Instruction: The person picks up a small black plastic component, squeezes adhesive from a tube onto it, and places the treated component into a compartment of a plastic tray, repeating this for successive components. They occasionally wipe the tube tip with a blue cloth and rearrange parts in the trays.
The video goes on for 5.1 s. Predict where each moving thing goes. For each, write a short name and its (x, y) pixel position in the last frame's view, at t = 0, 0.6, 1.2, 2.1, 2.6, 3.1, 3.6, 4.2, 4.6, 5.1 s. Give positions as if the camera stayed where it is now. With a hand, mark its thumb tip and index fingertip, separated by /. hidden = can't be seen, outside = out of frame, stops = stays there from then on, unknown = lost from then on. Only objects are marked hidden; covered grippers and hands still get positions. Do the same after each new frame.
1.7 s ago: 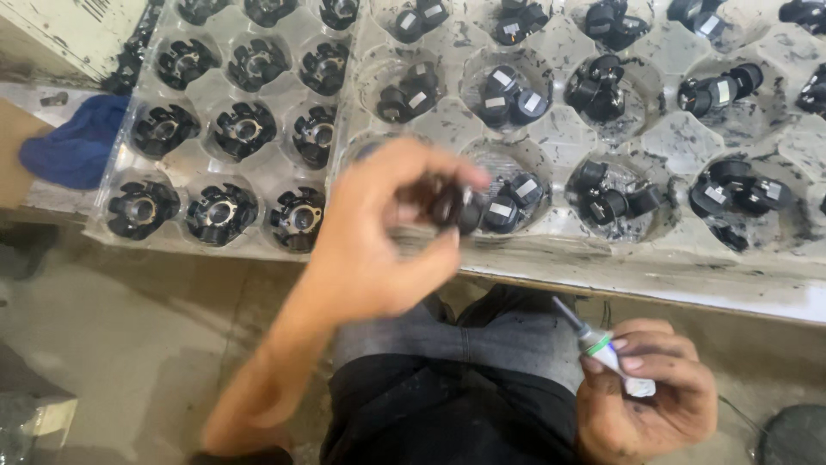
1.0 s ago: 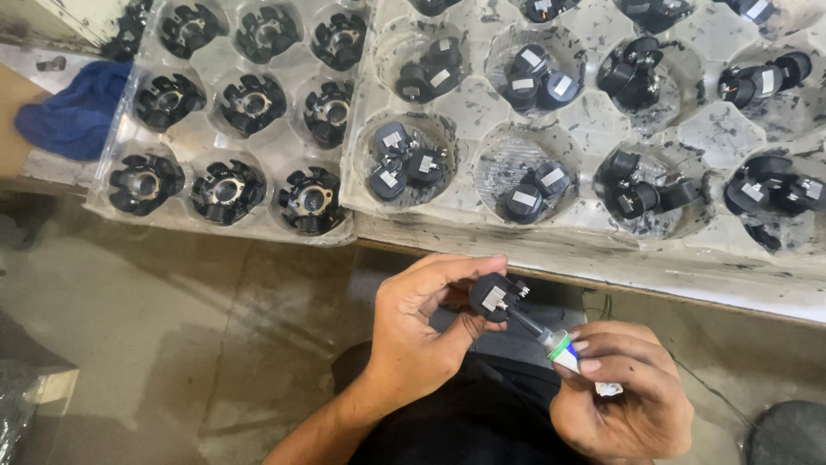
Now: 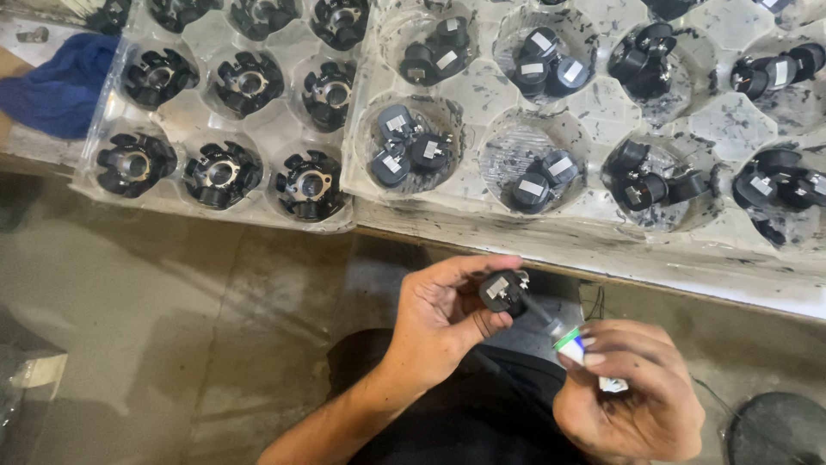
adhesive tube with gray nozzle: (572, 345) (571, 346) (611, 349) (559, 315) (456, 308) (388, 281) (255, 195) (275, 242) (289, 256) (290, 282)
blue cloth: (59, 88) (59, 88) (59, 88) (59, 88) (59, 88) (55, 80) (189, 189) (180, 206) (183, 217) (193, 225)
small black plastic component: (503, 291) (514, 308) (507, 300) (509, 143) stops
left hand: (514, 317)/(513, 260) (503, 327)/(520, 286) (510, 318)/(515, 266) (365, 79)/(356, 43) (21, 112)/(2, 72) (33, 97)/(16, 81) (220, 223)/(160, 184) (249, 250)/(226, 238) (252, 261)/(226, 250) (260, 266)/(241, 253)
right hand: (570, 350)/(606, 358) (567, 350)/(606, 356) (604, 341)/(649, 356) (550, 313)/(590, 323) (454, 306)/(474, 303) (389, 283)/(404, 280) (261, 206)/(272, 183) (270, 247)/(279, 230) (303, 258)/(299, 241) (295, 297)/(290, 303)

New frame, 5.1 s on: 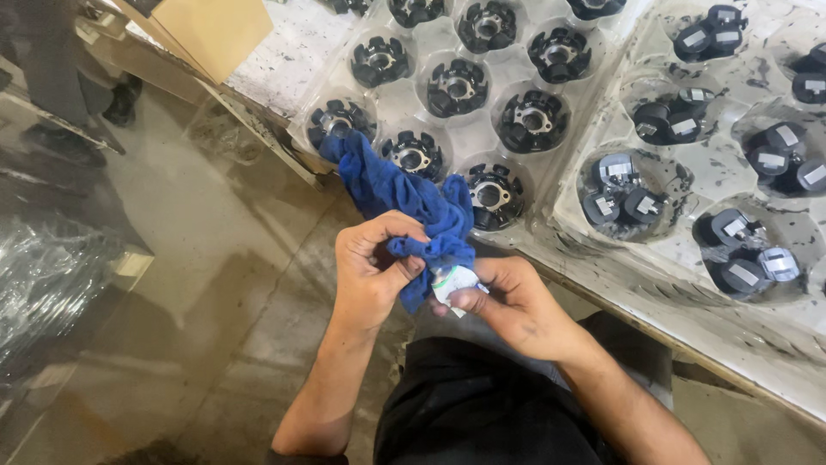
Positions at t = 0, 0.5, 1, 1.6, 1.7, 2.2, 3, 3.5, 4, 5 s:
adhesive tube with gray nozzle: (452, 283) (453, 294) (463, 305) (482, 309) (490, 311) (504, 318) (497, 328) (487, 324) (511, 291) (589, 333)
blue cloth: (410, 207) (415, 211) (417, 214) (436, 225) (442, 227) (460, 239) (475, 247) (464, 249) (459, 246) (326, 107)
left hand: (432, 259)/(424, 243) (439, 267)/(432, 250) (441, 277)/(435, 257) (453, 286)/(446, 273) (457, 291)/(453, 279) (461, 292)/(448, 271) (470, 303)/(461, 287) (451, 305)/(467, 305) (449, 286)/(470, 280) unknown
right hand: (454, 298)/(445, 301) (466, 283)/(449, 311) (486, 320)/(470, 325) (497, 313)/(481, 321) (501, 312)/(486, 321) (529, 350)/(534, 336) (523, 323)/(529, 314) (518, 311)/(491, 285) (512, 294)/(509, 281) (585, 344)/(617, 335)

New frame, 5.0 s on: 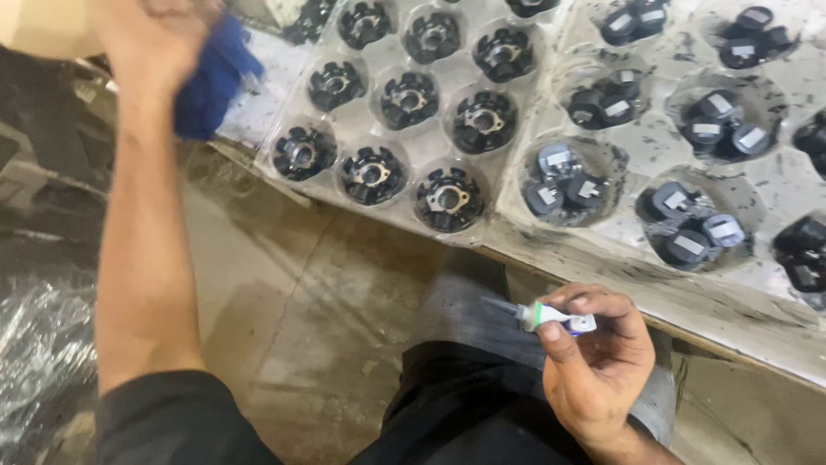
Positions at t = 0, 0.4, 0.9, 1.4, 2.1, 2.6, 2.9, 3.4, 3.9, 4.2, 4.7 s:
adhesive tube with gray nozzle: (547, 318) (643, 347) (780, 416) (815, 433) (782, 437) (701, 400) (688, 400) (679, 392) (676, 394) (673, 395) (696, 408)
blue cloth: (284, 136) (238, 98) stops
small black plastic component: (685, 248) (685, 248) (685, 248) (692, 258) (630, 274) (626, 309) (620, 309) (624, 317) (619, 313) (616, 313) (633, 346)
right hand: (546, 330)/(573, 316) (644, 364)/(676, 355) (780, 433)/(816, 453) (814, 444)/outside (774, 437)/outside (682, 398)/(747, 425) (671, 398)/(729, 422) (673, 404)/(718, 412) (669, 408)/(711, 415) (668, 410)/(706, 416) (677, 412)/(744, 429)

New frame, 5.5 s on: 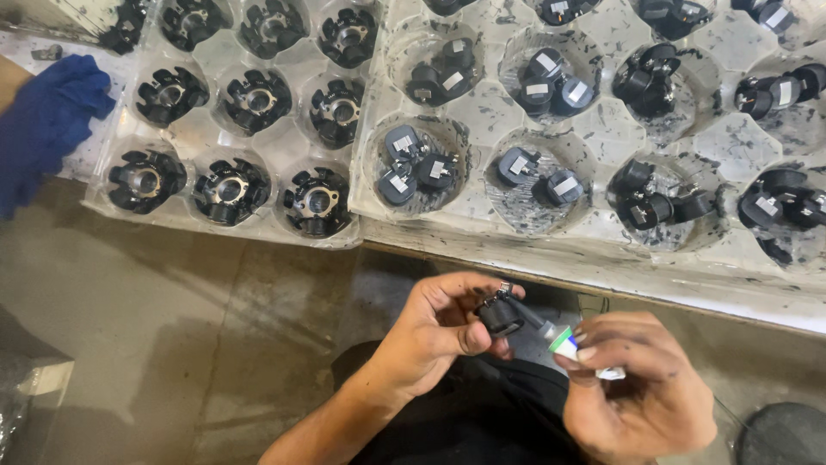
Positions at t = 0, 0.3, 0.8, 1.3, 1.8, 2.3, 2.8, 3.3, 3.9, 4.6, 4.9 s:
adhesive tube with gray nozzle: (565, 342) (648, 353) (650, 357) (668, 359) (703, 362) (613, 368) (575, 368) (574, 369) (565, 368) (580, 371) (567, 369)
small black plastic component: (498, 311) (517, 213) (526, 212) (528, 211) stops
small black plastic component: (563, 187) (563, 187) (563, 187) (568, 189) (541, 220) (508, 258) (506, 299) (509, 299) (503, 295) (508, 325) (511, 331)
left hand: (489, 330)/(503, 288) (507, 243)/(516, 190) (499, 202)/(543, 198) (543, 191)/(571, 188) (588, 179)/(601, 170) (511, 290)/(484, 225) (501, 321)/(510, 268) (505, 326)/(516, 270) (507, 327)/(514, 266) (494, 340)/(516, 303) (497, 343)/(518, 307)
right hand: (574, 351)/(605, 353) (637, 341)/(673, 381) (644, 347)/(682, 373) (669, 354)/(711, 374) (686, 358)/(742, 393) (615, 363)/(663, 387) (566, 371)/(612, 390) (561, 389)/(603, 391) (551, 381)/(594, 389) (559, 380)/(619, 386) (557, 380)/(603, 385)

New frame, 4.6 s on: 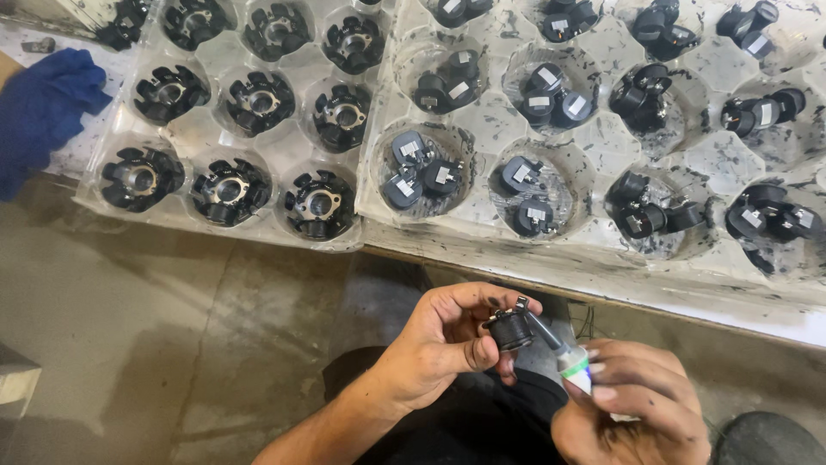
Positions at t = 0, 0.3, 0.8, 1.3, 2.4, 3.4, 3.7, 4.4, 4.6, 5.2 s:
adhesive tube with gray nozzle: (578, 373) (566, 372) (559, 382) (655, 389) (690, 345) (543, 359) (535, 367) (530, 370) (528, 372) (549, 375)
small black plastic component: (510, 328) (513, 333) (498, 333) (555, 211) (564, 190) stops
small black plastic component: (430, 93) (430, 93) (430, 93) hidden (435, 70) (472, 288) (476, 298) (474, 297) (471, 295) (484, 318)
left hand: (497, 342)/(518, 306) (499, 345)/(519, 310) (473, 342)/(505, 310) (544, 248)/(550, 187) (427, 95)/(437, 54) (477, 310)/(479, 255) (472, 319)/(484, 266) (469, 324)/(487, 266) (466, 324)/(482, 266) (477, 342)/(493, 293)
right hand: (557, 383)/(617, 387) (555, 383)/(602, 387) (553, 381)/(594, 392) (649, 379)/(690, 412) (675, 342)/(722, 348) (527, 346)/(547, 333) (535, 352)/(540, 339) (536, 353)/(533, 344) (533, 353)/(532, 347) (534, 361)/(557, 349)

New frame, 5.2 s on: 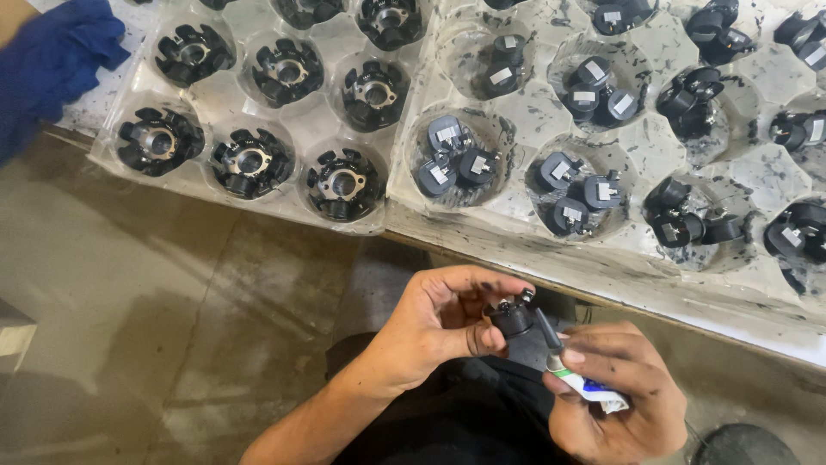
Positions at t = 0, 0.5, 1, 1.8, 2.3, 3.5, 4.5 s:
adhesive tube with gray nozzle: (573, 380) (562, 377) (565, 369) (575, 361) (568, 358) (604, 359) (577, 399)
small black plastic component: (512, 316) (509, 324) (502, 313) (470, 130) (454, 43) hidden (473, 31)
small black plastic component: (499, 78) (499, 78) (499, 78) (499, 78) (499, 78) (493, 47) (519, 306)
left hand: (502, 340)/(519, 291) (496, 340)/(521, 303) (493, 325)/(512, 285) (445, 29)/(450, 19) (458, 78)/(423, 45) (490, 89)/outside (514, 324)/(537, 278)
right hand: (557, 364)/(584, 354) (557, 370)/(569, 350) (551, 358)/(575, 347) (551, 352)/(581, 340) (552, 350)/(578, 337) (577, 347)/(611, 342) (558, 386)/(575, 368)

